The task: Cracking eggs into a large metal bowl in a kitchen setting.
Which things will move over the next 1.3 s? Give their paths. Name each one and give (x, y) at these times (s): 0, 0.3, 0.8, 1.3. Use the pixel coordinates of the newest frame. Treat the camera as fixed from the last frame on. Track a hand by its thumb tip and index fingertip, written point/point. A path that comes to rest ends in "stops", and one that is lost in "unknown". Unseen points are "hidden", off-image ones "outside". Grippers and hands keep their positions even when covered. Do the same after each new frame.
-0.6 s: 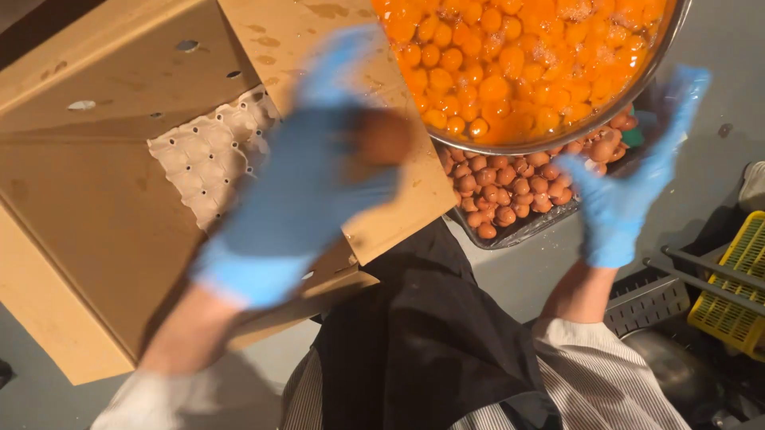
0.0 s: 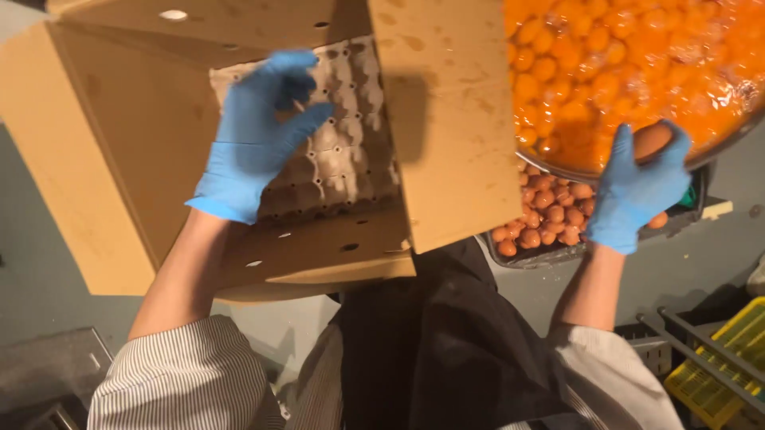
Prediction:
brown egg: (651, 140) (641, 103) (699, 238) hidden
gray pulp egg tray: (318, 131) (318, 131) (275, 133) (169, 195)
left hand: (332, 115)/(314, 65) (336, 178)/(349, 149) (331, 186)/(354, 159) (219, 165)/(233, 133)
right hand: (613, 138)/(653, 129) (661, 85)/(655, 94) (703, 233)/(683, 239) (593, 198)/(583, 195)

